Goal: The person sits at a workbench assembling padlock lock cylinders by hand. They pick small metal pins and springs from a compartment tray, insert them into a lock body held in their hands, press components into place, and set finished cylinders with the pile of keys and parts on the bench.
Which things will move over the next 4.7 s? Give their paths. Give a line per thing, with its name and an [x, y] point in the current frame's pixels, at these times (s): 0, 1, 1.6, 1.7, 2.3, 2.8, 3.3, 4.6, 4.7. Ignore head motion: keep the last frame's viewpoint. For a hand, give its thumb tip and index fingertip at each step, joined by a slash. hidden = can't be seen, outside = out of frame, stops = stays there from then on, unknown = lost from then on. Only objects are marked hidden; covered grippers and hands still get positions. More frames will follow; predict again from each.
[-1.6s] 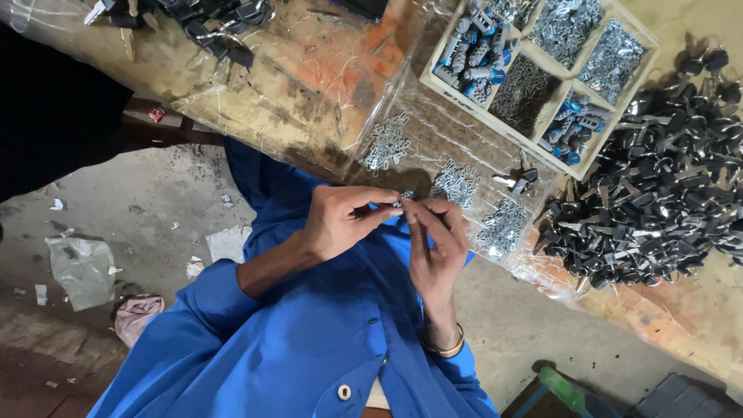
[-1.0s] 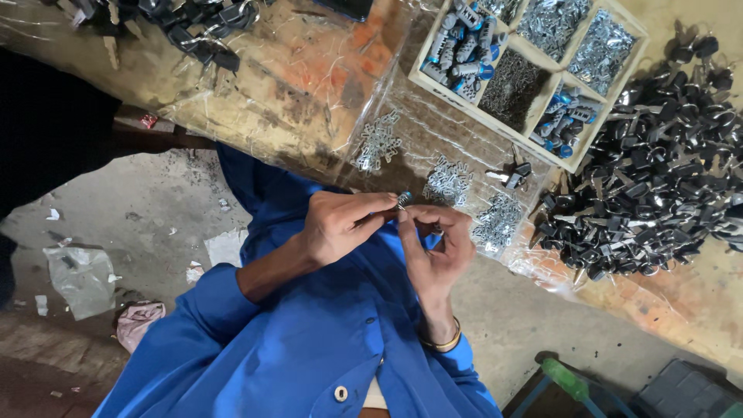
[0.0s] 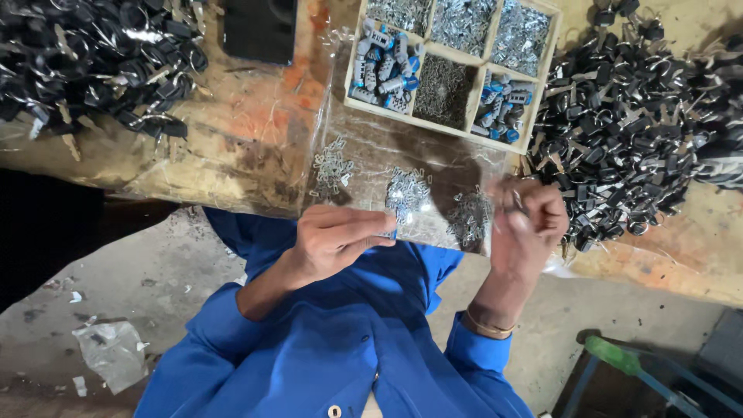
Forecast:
silver lock cylinder with blue cap: hidden hidden hidden hidden [475, 92] [452, 84] [453, 82] [449, 91] [447, 92]
black-headed keys on a ring: [515, 200] [576, 185] hidden hidden hidden hidden hidden hidden hidden
black-headed keys on a ring: hidden hidden [542, 220] [518, 214] [476, 159] stops
left hand: [386, 241]/[386, 222] [374, 262]/[370, 246] [465, 137]/[471, 129] [473, 129]/[480, 123] [481, 104]/[486, 96] [443, 92]/[449, 70] [442, 93]/[450, 69] [448, 107]/[447, 83] [449, 105]/[446, 83]
right hand: [494, 210]/[513, 201] [563, 154]/[569, 136] [525, 201]/[544, 219] [502, 200]/[519, 216] [475, 166]/[487, 149] [467, 106]/[472, 100] [470, 93]/[478, 79] [464, 88]/[463, 77] [458, 91]/[459, 76]

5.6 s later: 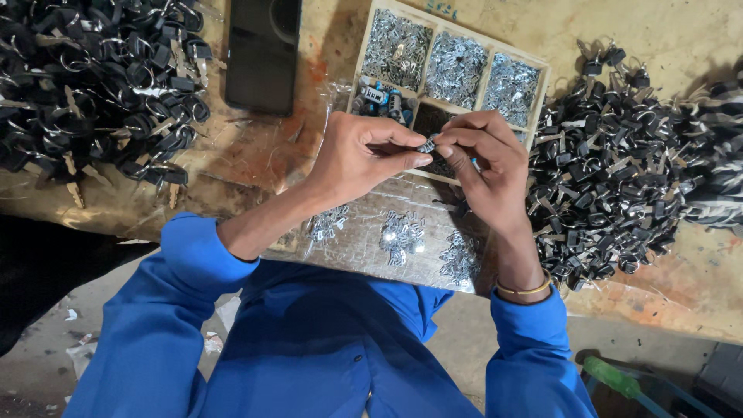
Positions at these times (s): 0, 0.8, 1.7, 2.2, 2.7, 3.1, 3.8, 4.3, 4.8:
left hand: [422, 157]/[421, 140] [424, 161]/[423, 145] [423, 158]/[423, 141] [420, 151]/[420, 133] stops
right hand: [440, 147]/[441, 137] [443, 152]/[447, 141] [436, 152]/[440, 139] [434, 145]/[433, 132] [444, 134]/[448, 126] [437, 137]/[436, 128] [427, 138]/[429, 126] [429, 142]/[427, 132] [446, 133]/[450, 124]

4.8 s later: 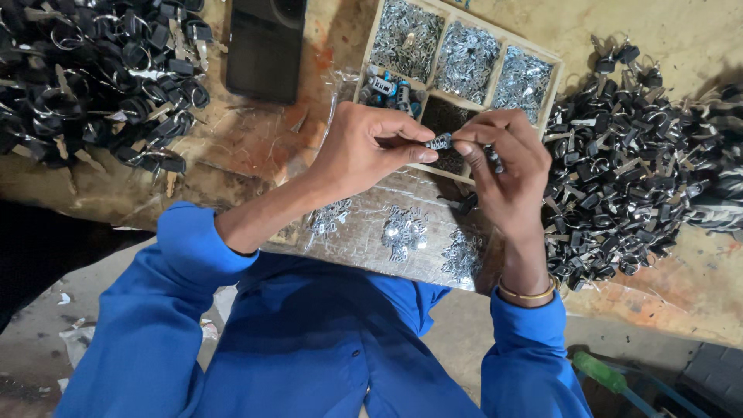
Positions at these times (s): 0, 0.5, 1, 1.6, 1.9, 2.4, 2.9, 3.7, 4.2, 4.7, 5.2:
right hand: [458, 142]/[462, 134] [445, 155]/[443, 139] [463, 133]/[472, 124] [444, 149]/[446, 136] [444, 148]/[445, 135] [441, 153]/[441, 135] [443, 151]/[447, 138] [445, 157]/[440, 140] [464, 119]/[475, 123] [448, 137]/[452, 131] [461, 131]/[454, 113]

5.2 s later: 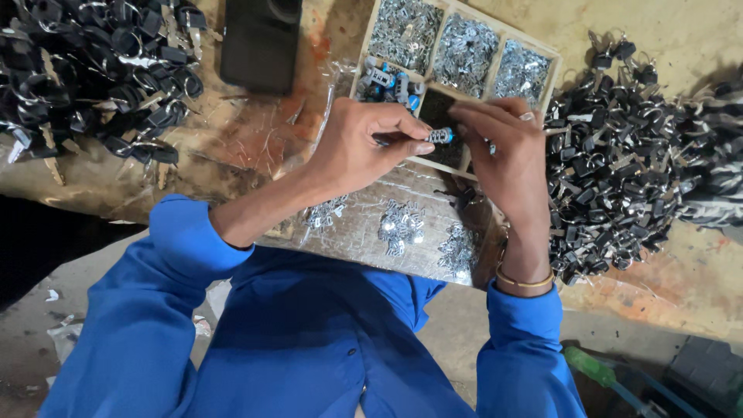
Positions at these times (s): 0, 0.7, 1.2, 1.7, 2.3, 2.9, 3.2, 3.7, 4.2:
silver lock cylinder with blue cap: [439, 136] [420, 151] [366, 260] [372, 259] stops
left hand: [424, 144]/[423, 135] [403, 162]/[399, 149] [357, 269]/[352, 254] [365, 272]/[361, 257] [362, 271]/[361, 259] [366, 274]/[363, 257] [364, 277]/[365, 265] [365, 272]/[359, 260] [366, 273]/[363, 258]
right hand: [462, 128]/[455, 109] [436, 260]/[449, 247] [415, 279]/[443, 256] [394, 282]/[398, 275] [378, 274]/[381, 261] [389, 270]/[402, 266] [384, 272]/[395, 271] [412, 281]/[414, 278] [388, 268]/[397, 255]

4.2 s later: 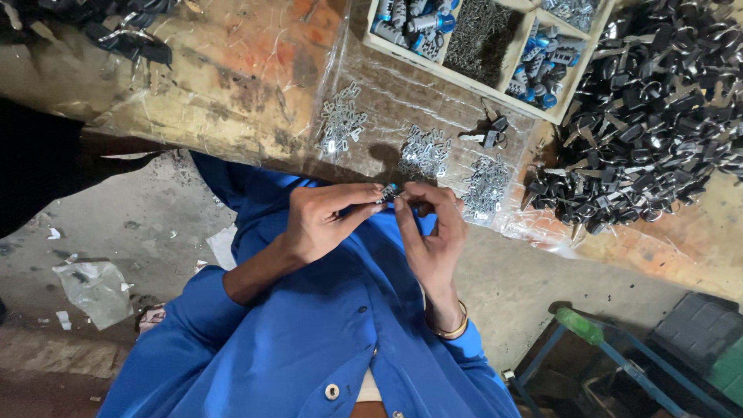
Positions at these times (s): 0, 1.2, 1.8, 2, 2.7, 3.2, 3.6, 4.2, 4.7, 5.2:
silver lock cylinder with blue cap: [388, 193] [374, 191] [376, 190] [377, 189] [337, 166] [343, 168] [343, 167] [356, 170] [336, 159] [358, 163]
left hand: [376, 208]/[374, 192] [364, 203]/[360, 188] [368, 204]/[364, 187] [360, 203]/[363, 193] [327, 181]/[321, 167] [333, 184]/[327, 169] [330, 182]/[327, 168] [344, 186]/[344, 173] [326, 172]/[321, 156] [347, 178]/[344, 160]
right hand: [400, 203]/[411, 189] [397, 209]/[413, 195] [386, 204]/[418, 184] [374, 203]/[392, 196] [348, 201]/[377, 144] [352, 199]/[374, 156] [361, 196]/[365, 185] [361, 182]/[384, 162] [364, 167]/[372, 130] [383, 175]/[390, 168]

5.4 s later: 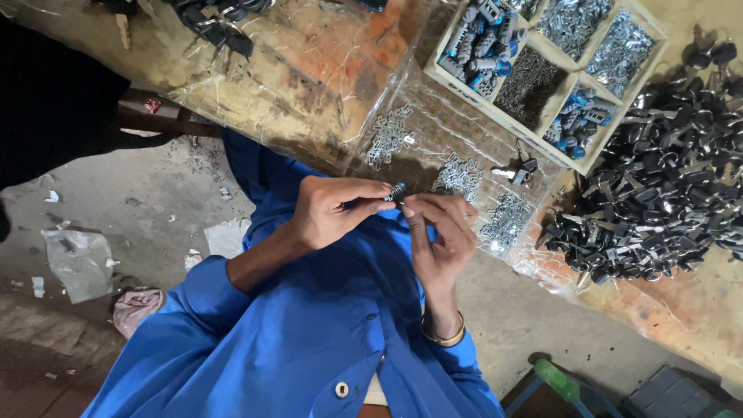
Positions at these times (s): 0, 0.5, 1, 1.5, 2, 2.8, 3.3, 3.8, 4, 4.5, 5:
silver lock cylinder with blue cap: [395, 192] [408, 220] [409, 217] [412, 217] hidden hidden hidden hidden hidden hidden hidden
silver lock cylinder with blue cap: hidden hidden hidden hidden hidden hidden hidden [516, 122] [524, 120] [528, 97] [520, 100]
black-headed keys on a ring: [519, 171] [519, 171] [551, 196] [447, 234] [663, 223] hidden hidden hidden hidden hidden hidden
black-headed keys on a ring: hidden hidden hidden hidden hidden [599, 245] [533, 193] [521, 185] stops
left hand: [383, 206]/[384, 187] [387, 231]/[395, 222] [406, 224]/[411, 208] [402, 223]/[408, 207] [406, 265]/[416, 245] [524, 144]/[531, 143] [551, 141]/[560, 141] [518, 128]/[523, 117] [523, 123]/[535, 106] [517, 106]/[529, 82] [508, 112]/[522, 89]
right hand: [406, 207]/[412, 204] [397, 229]/[412, 209] [533, 191]/[554, 190] [419, 225]/[429, 213] [628, 196]/[652, 186] [598, 234]/[602, 235] [541, 204]/[549, 209] [528, 195]/[534, 176] [531, 183]/[543, 169] [522, 128]/[531, 118] [540, 106]/[549, 100]

